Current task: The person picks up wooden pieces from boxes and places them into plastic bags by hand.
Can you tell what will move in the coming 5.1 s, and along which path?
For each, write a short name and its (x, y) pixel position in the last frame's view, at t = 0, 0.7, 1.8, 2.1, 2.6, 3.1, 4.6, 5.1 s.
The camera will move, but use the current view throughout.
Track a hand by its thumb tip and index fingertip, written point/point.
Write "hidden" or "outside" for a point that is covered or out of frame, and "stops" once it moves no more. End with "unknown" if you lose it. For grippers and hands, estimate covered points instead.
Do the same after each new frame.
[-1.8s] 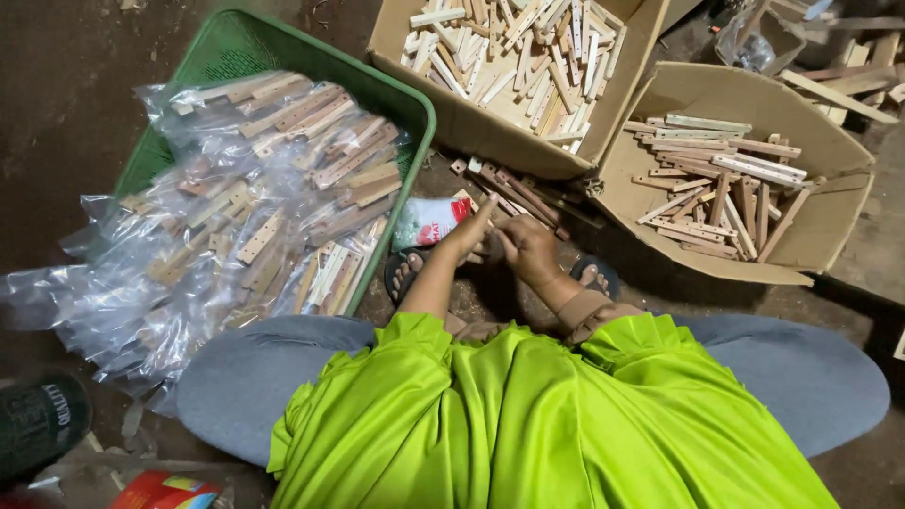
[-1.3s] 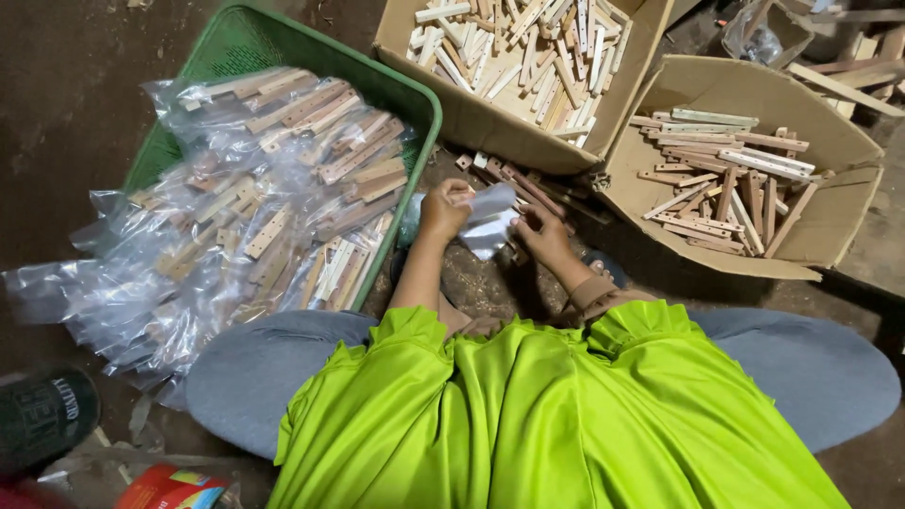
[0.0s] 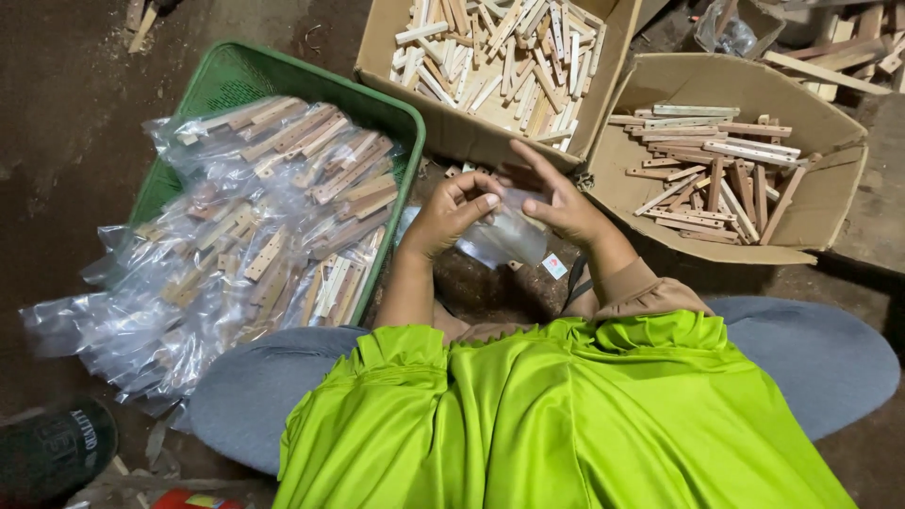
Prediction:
clear plastic bag: (515, 223) (578, 182) (505, 183) (517, 211) (501, 198) (463, 192) (469, 195) (474, 194)
medium brown wooden sticks: hidden hidden hidden hidden hidden (715, 183) (475, 184) hidden
left hand: (500, 195)/(504, 186) (487, 234)/(490, 228) (500, 188)/(496, 201) (501, 198)/(496, 188) (484, 192)/(495, 177) (448, 185)/(452, 174) (457, 175)/(463, 170) (465, 180)/(465, 177)
right hand: (523, 206)/(516, 141) (709, 100)/(701, 119) (536, 189)/(535, 179) (533, 200)/(533, 173) (620, 128)/(632, 118) (728, 160)/(738, 154) (469, 189)/(467, 173) (511, 126)/(510, 129)

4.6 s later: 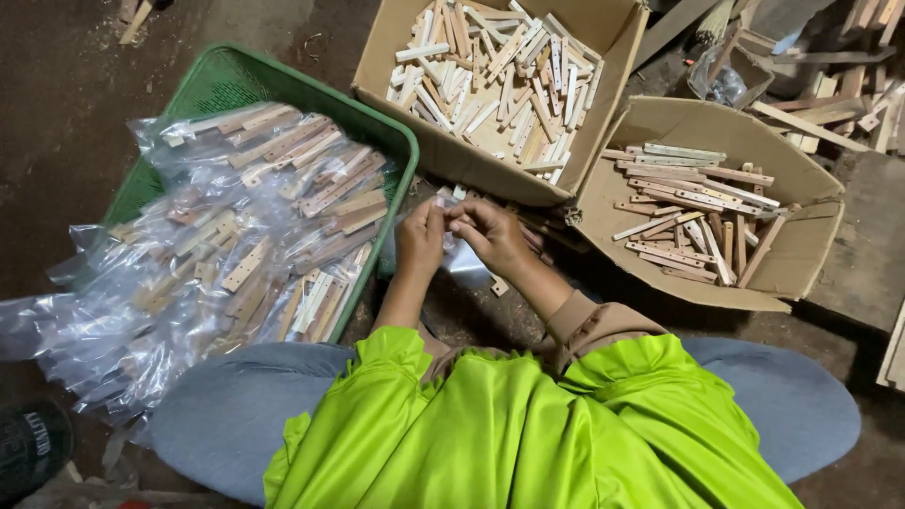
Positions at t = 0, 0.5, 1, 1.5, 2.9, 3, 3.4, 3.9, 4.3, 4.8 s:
clear plastic bag: (450, 226) (456, 223) (458, 198) (459, 205) (453, 210) (451, 211) (451, 218) (423, 214) (438, 221) (430, 212)
short pale wooden sticks: hidden hidden hidden (541, 123) (545, 154) (535, 149) (471, 213) hidden hidden hidden
long reddish wooden sticks: (530, 238) (530, 238) (530, 238) (530, 238) (530, 238) (530, 238) (530, 238) (530, 238) (530, 238) (485, 221)
left hand: (439, 204)/(446, 199) (447, 209)/(448, 205) (468, 192)/(465, 188) (470, 209)/(466, 207) (442, 199)/(441, 197) (441, 199)/(441, 194) (443, 198)/(446, 192) (401, 187)/(402, 181) (450, 239)/(443, 217) (437, 225)/(436, 219)
right hand: (449, 221)/(448, 205) (497, 158)/(496, 160) (539, 153)/(537, 153) (556, 139)/(558, 142) (570, 161)/(574, 163) (556, 156)/(556, 145) (501, 225)/(492, 209) (498, 211)/(503, 207) (531, 259)/(537, 239) (506, 258)/(514, 240)

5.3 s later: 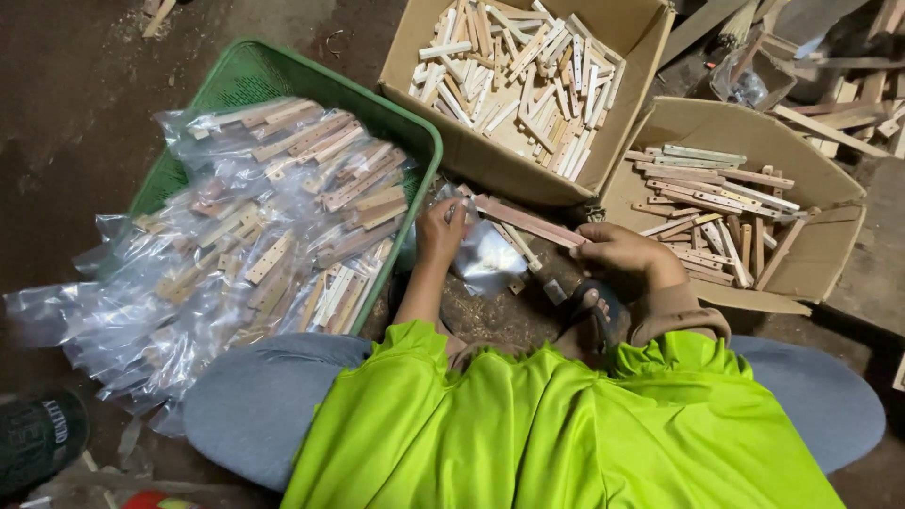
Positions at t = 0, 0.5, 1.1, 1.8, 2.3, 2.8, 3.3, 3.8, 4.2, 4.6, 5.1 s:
clear plastic bag: (462, 216) (467, 219) (481, 219) (499, 262) (513, 261) (514, 251) (524, 254) (585, 243) (566, 253) (537, 272) (358, 192)
short pale wooden sticks: hidden hidden hidden hidden hidden hidden hidden (558, 286) (555, 295) (498, 259) (395, 193)
long reddish wooden sticks: (527, 223) (507, 237) (495, 218) hidden hidden hidden (525, 287) (560, 256) (537, 262) (468, 237) (361, 200)
left hand: (467, 208)/(467, 206) (509, 227)/(510, 224) (512, 219)/(516, 218) (509, 215)/(518, 216) (527, 226)/(535, 224) (504, 209)/(515, 207) (508, 271)/(543, 237) (554, 308)/(563, 256) (542, 293)/(538, 282) (555, 295)/(558, 264) (294, 162)/(305, 165)
right hand: (582, 244)/(575, 247) (531, 249)/(532, 258) (503, 238)/(504, 217) (502, 245)/(503, 223) (510, 256)/(504, 242) (519, 284)/(528, 252) (541, 201)/(558, 194) (624, 198)/(624, 189) (603, 204)/(588, 193) (526, 242)/(523, 231) (587, 177)/(587, 180)

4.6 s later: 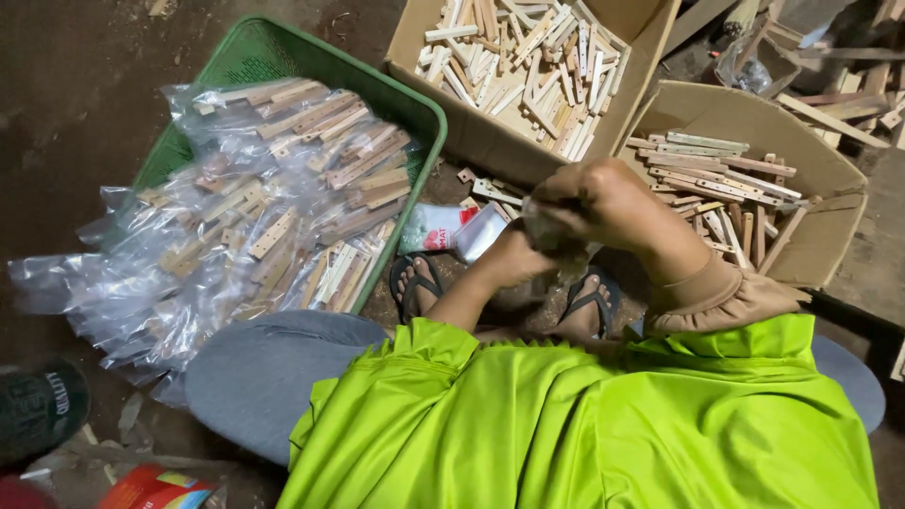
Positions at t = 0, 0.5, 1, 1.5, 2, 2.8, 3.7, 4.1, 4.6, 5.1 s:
stack of empty clear plastic bags: (478, 233) (478, 233) (478, 233) (500, 229) (514, 218) (493, 229) hidden hidden hidden hidden
clear plastic bag: (549, 243) (379, 157) (341, 149) stops
clear plastic bag: hidden hidden hidden hidden hidden (514, 197) (443, 196) (444, 195) (530, 223) (526, 203)
short pale wooden sticks: (506, 213) (428, 146) (375, 129) stops
long reddish wooden sticks: (479, 201) (387, 159) (366, 151) stops
left hand: (564, 272)/(567, 242) (307, 131)/(318, 135) (206, 201)/(196, 200) (503, 235)/(504, 198) (480, 199)/(484, 200) (506, 204)/(474, 213) (368, 141)/(379, 136) (349, 149)/(359, 144) (538, 217)/(536, 216) (523, 218)/(514, 205)
right hand: (538, 215)/(535, 204) (597, 157)/(598, 159) (514, 269)/(517, 260) (504, 254)/(502, 248) (539, 182)/(539, 173) (512, 201)/(514, 204) (515, 214)/(516, 212) (527, 195)/(536, 203) (540, 171)/(544, 194) (540, 196)/(541, 176)

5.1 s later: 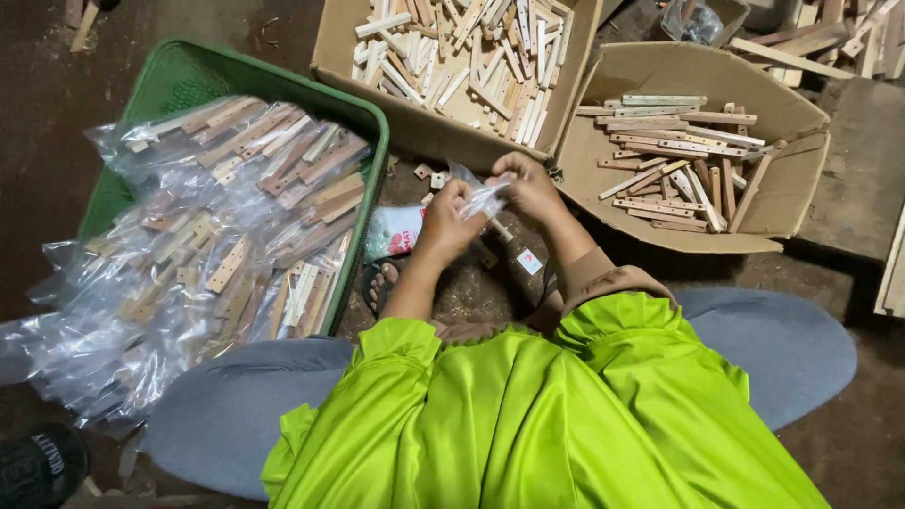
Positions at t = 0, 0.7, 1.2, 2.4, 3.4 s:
clear plastic bag: (482, 197) (456, 182) (443, 174) (458, 182) (442, 189)
pale greenish wooden sticks: (660, 105) (660, 105) (660, 105) (600, 141) (580, 155)
left hand: (481, 213)/(470, 201) (429, 176)/(439, 155) (432, 164)/(433, 163) (440, 156)/(444, 158) (421, 170)/(424, 171)
right hand: (496, 188)/(494, 166) (635, 74)/(646, 73) (674, 100)/(670, 103) (606, 179)/(607, 170) (593, 175)/(601, 167)

